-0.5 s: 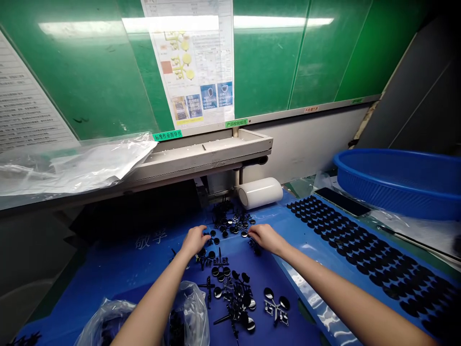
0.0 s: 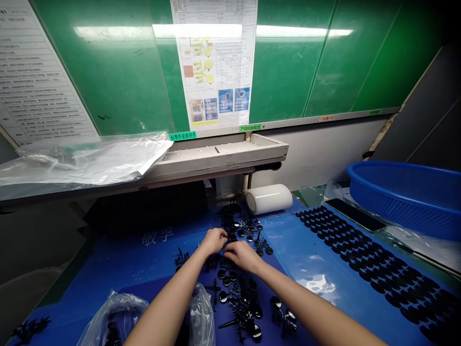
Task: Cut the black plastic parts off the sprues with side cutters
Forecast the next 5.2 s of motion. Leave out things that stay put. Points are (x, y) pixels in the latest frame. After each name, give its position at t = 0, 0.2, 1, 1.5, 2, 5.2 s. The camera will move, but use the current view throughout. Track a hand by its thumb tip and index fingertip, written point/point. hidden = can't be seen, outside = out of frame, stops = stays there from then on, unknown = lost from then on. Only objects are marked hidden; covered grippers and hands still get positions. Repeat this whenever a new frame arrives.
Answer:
left hand: (229, 237)/(228, 235) (220, 250)/(217, 247) (165, 198)/(162, 194) (128, 284)/(139, 283) unknown
right hand: (226, 255)/(226, 254) (244, 245)/(244, 244) (259, 269)/(256, 270) (194, 258)/(194, 254) (172, 251)/(175, 247) unknown

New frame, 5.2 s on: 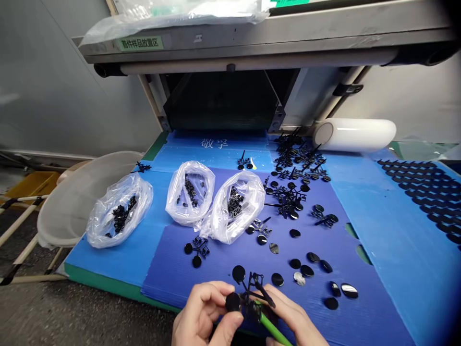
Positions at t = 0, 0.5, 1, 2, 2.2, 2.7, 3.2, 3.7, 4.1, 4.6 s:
green-handled side cutters: hidden hidden (263, 309) (265, 304) (267, 307) (263, 305) (270, 306) (424, 325) (369, 298) (298, 274)
black plastic sprue with parts: hidden (243, 293) (245, 277) (250, 268) (251, 271) (246, 267) (266, 250) (266, 250) (266, 251) (264, 284)
glossy black plastic disc: hidden (227, 309) (224, 308) (234, 312) (233, 317) (227, 309) hidden hidden hidden hidden

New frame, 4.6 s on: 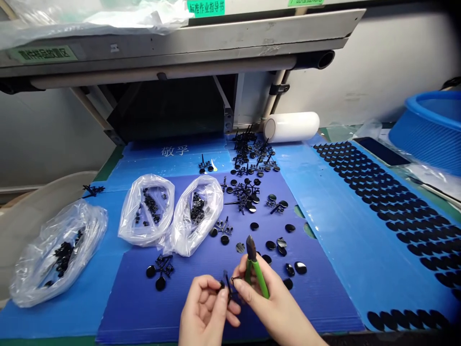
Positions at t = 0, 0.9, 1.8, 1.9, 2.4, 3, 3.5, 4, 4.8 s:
green-handled side cutters: (255, 266) (238, 285) (233, 279) (234, 279) (236, 279) (234, 277) (232, 271) (228, 264) (226, 255)
black plastic sprue with parts: (227, 285) (202, 265) (204, 260) (202, 260) (207, 259) (210, 258) (207, 253) (209, 252) (206, 248)
left hand: (224, 287)/(217, 289) (200, 275)/(190, 262) (195, 261)/(190, 260) (195, 259)/(189, 260) (205, 260)/(199, 258) (205, 257)/(200, 255) (199, 250)/(194, 252) (199, 246)/(196, 249) (198, 240)/(193, 241)
right hand: (239, 276)/(240, 274) (234, 288)/(229, 273) (239, 286)/(226, 273) (240, 286)/(229, 274) (240, 289)/(228, 272) (250, 287)/(231, 273) (250, 284)/(228, 266) (242, 276)/(220, 258) (239, 263)/(220, 254)

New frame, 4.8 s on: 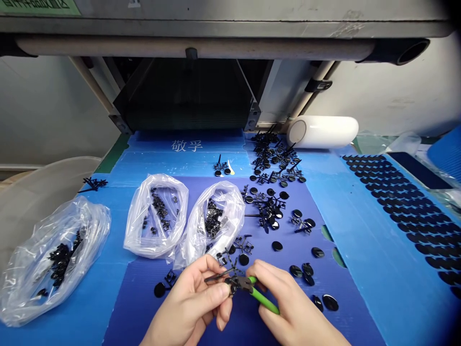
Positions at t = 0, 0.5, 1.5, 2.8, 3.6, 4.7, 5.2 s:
green-handled side cutters: (256, 292) (263, 252) (225, 232) (221, 267) (215, 264) hidden (228, 161)
black plastic sprue with parts: (227, 273) (207, 214) (191, 259) (187, 278) (186, 278) hidden hidden
left hand: (231, 281)/(222, 279) (210, 212)/(210, 212) (183, 252)/(187, 260) (181, 264)/(182, 280) (181, 265)/(181, 280) (85, 190)/(92, 184) (153, 127)/(152, 131)
right hand: (272, 305)/(251, 291) (274, 271)/(266, 269) (202, 250)/(209, 243) (234, 271)/(216, 265) (233, 275)/(205, 258) unknown

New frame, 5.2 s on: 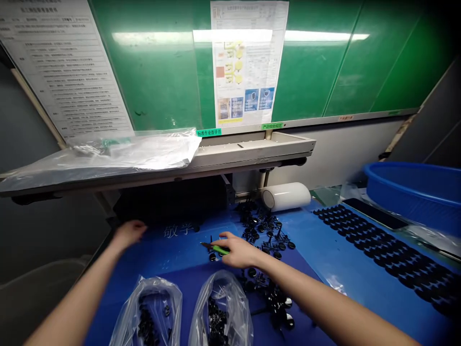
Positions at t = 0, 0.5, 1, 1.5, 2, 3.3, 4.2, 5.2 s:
green-handled side cutters: (217, 248) (217, 230) (227, 218) outside outside outside outside outside
black plastic sprue with parts: hidden (200, 228) (197, 340) outside outside outside outside outside
glossy black plastic disc: hidden hidden (190, 317) outside outside outside outside outside
left hand: (146, 225)/(145, 228) (198, 224)/(197, 226) outside/(184, 329) outside outside outside outside outside
right hand: (226, 259)/(215, 245) (216, 237)/(216, 233) (222, 228)/(222, 228) outside outside outside outside outside

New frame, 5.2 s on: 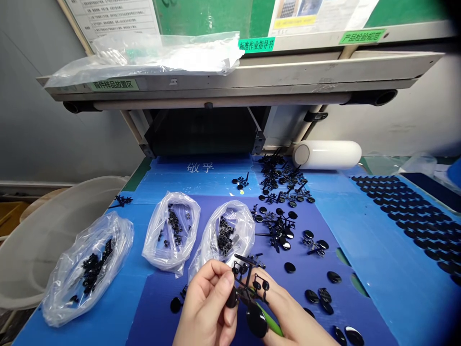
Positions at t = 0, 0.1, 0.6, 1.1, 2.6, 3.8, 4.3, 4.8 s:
green-handled side cutters: (267, 317) (266, 316) (263, 316) (280, 289) (322, 278) (275, 341) outside outside
black plastic sprue with parts: (249, 284) (248, 286) (246, 288) (239, 283) (288, 278) (252, 319) (237, 334) (229, 334)
glossy black plastic disc: (231, 297) (231, 298) (227, 299) (221, 295) hidden hidden hidden hidden
left hand: (233, 271)/(234, 286) (233, 271)/(233, 286) (229, 272)/(231, 285) (220, 270)/(222, 286) (273, 313)/(277, 323) (237, 314)/(237, 311) (221, 333)/(227, 332) (213, 328)/(218, 334)
right hand: (263, 322)/(236, 293) (266, 324)/(236, 292) (273, 329)/(249, 310) (269, 304)/(267, 304) (298, 277)/(303, 279) outside/(257, 339) outside outside

